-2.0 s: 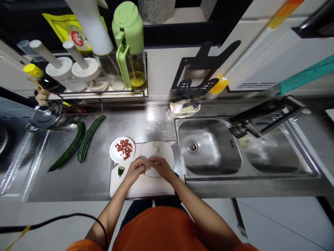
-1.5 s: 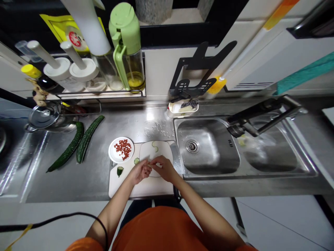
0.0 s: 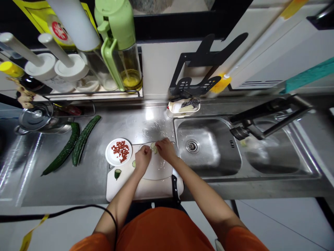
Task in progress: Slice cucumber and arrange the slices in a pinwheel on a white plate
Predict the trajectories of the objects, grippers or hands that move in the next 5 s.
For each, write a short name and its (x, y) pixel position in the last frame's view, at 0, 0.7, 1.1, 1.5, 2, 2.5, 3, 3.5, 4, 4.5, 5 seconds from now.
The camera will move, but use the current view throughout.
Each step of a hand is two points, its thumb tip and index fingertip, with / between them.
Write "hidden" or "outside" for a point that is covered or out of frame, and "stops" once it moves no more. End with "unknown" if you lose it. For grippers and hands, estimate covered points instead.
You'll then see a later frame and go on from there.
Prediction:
thin cucumber slice: hidden hidden hidden hidden (135, 164) (135, 164) (135, 164) (142, 168) (146, 166) (156, 165) (161, 162)
left hand: (150, 150)/(150, 148) (150, 150)/(151, 149) (150, 151)/(150, 147) (148, 151)/(150, 151) (131, 167)/(131, 163) (132, 166)/(133, 162) (132, 166)/(133, 165) (139, 170)/(139, 170) (144, 162)/(149, 166) (153, 167)/(152, 164) (157, 163)/(158, 162)
right hand: (158, 146)/(156, 146) (158, 146)/(156, 147) (158, 146)/(157, 147) (158, 147)/(157, 148) (161, 162)/(159, 162) (159, 170)/(157, 170) (157, 171)/(154, 171) (147, 167)/(144, 166) (148, 169)/(148, 170) (161, 166)/(159, 166) (168, 160)/(165, 160)

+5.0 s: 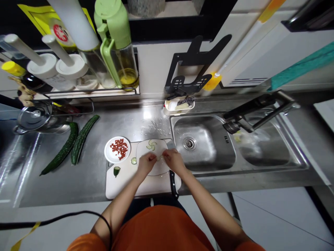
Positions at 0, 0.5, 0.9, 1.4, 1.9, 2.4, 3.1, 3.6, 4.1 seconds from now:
thin cucumber slice: (134, 160) (134, 160) (134, 160) (134, 160) (134, 160) (134, 160) (134, 160) (134, 161) (142, 164)
left hand: (155, 159)/(156, 158) (158, 158)/(159, 157) (158, 159)/(159, 158) (159, 159)/(160, 159) (159, 158)/(161, 158) (158, 159)/(160, 158) (132, 164)/(131, 159) (131, 163)/(132, 162) (139, 165)/(139, 164)
right hand: (165, 156)/(163, 156) (166, 154)/(165, 155) (169, 159)/(167, 155) (168, 165)/(166, 155) (168, 164)/(167, 154) (168, 163)/(166, 154) (162, 167)/(161, 160) (162, 169)/(159, 162) (151, 166)/(148, 161)

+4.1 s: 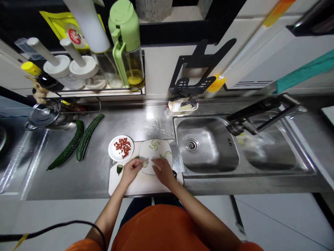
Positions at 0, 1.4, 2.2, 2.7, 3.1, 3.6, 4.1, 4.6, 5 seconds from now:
thin cucumber slice: (145, 163) (166, 155) stops
thin cucumber slice: hidden (137, 160) (137, 160) (137, 160) (137, 160) (137, 160) (137, 160) (136, 160) (148, 165)
left hand: (143, 163)/(142, 163) (163, 154)/(165, 153) (165, 151)/(166, 151) (164, 151)/(165, 151) (154, 152)/(156, 151) (133, 163)/(133, 159) (134, 163)/(135, 159) (136, 163)/(136, 163) (147, 167)/(148, 166)
right hand: (154, 165)/(151, 160) (170, 159)/(167, 159) (170, 157)/(168, 159) (169, 157)/(168, 159) (170, 163)/(168, 162) (161, 169)/(159, 168) (160, 172)/(158, 172) (158, 172)/(156, 171) (153, 167)/(150, 163)

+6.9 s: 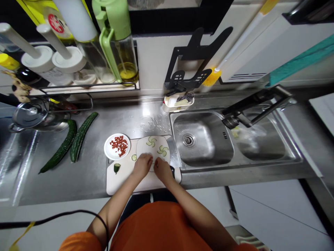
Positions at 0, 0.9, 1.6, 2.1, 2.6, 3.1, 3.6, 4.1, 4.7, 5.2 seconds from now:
thin cucumber slice: (134, 158) (134, 158) (134, 158) (134, 158) (134, 158) (134, 158) (134, 158) (134, 158) (148, 166) (151, 171)
left hand: (151, 160)/(153, 160) (150, 169)/(155, 165) (151, 169)/(156, 166) (133, 161)/(135, 156) (133, 161)/(133, 155) (133, 161)/(133, 156) (132, 159)/(134, 158) (132, 160)/(133, 158) (148, 166)/(148, 165) (151, 170)/(151, 170)
right hand: (158, 164)/(156, 164) (158, 173)/(152, 168) (158, 174)/(153, 170) (159, 172)/(155, 168) (159, 173)/(154, 169) (158, 173)/(154, 170) (159, 173)/(154, 171) (158, 172)/(154, 170) (150, 164)/(148, 165) (154, 168)/(152, 170)

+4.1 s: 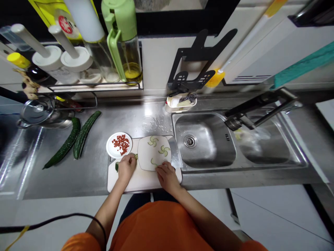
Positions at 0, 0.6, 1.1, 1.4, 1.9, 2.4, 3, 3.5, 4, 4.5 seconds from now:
thin cucumber slice: (136, 157) (149, 165) (152, 170) (151, 169) (151, 168) (150, 165) (154, 164) (154, 163) (153, 164) (153, 166)
thin cucumber slice: hidden hidden hidden hidden hidden (147, 167) (135, 157) stops
left hand: (133, 158)/(135, 157) (149, 165)/(149, 164) (152, 169)/(152, 169) (150, 169)/(150, 168) (151, 169)/(149, 170) (146, 166)/(145, 167) (134, 157)/(134, 159) (135, 159)/(134, 157) (135, 161)/(134, 155) (150, 161)/(152, 167)
right hand: (159, 172)/(155, 170) (151, 163)/(150, 164) (155, 167)/(153, 169) (154, 167)/(152, 168) (153, 167)/(153, 168) (153, 164)/(152, 165) (156, 163)/(156, 164) (155, 164)/(155, 162) (155, 163)/(155, 163) (154, 165)/(154, 164)

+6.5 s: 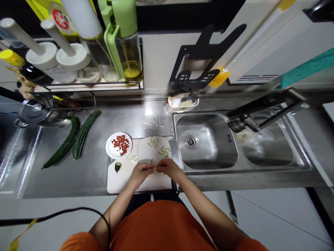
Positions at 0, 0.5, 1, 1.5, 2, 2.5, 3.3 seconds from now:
right hand: (156, 169)/(158, 168) (156, 168)/(157, 168) (158, 168)/(157, 168) (157, 164)/(156, 165) (157, 162)/(156, 163) stops

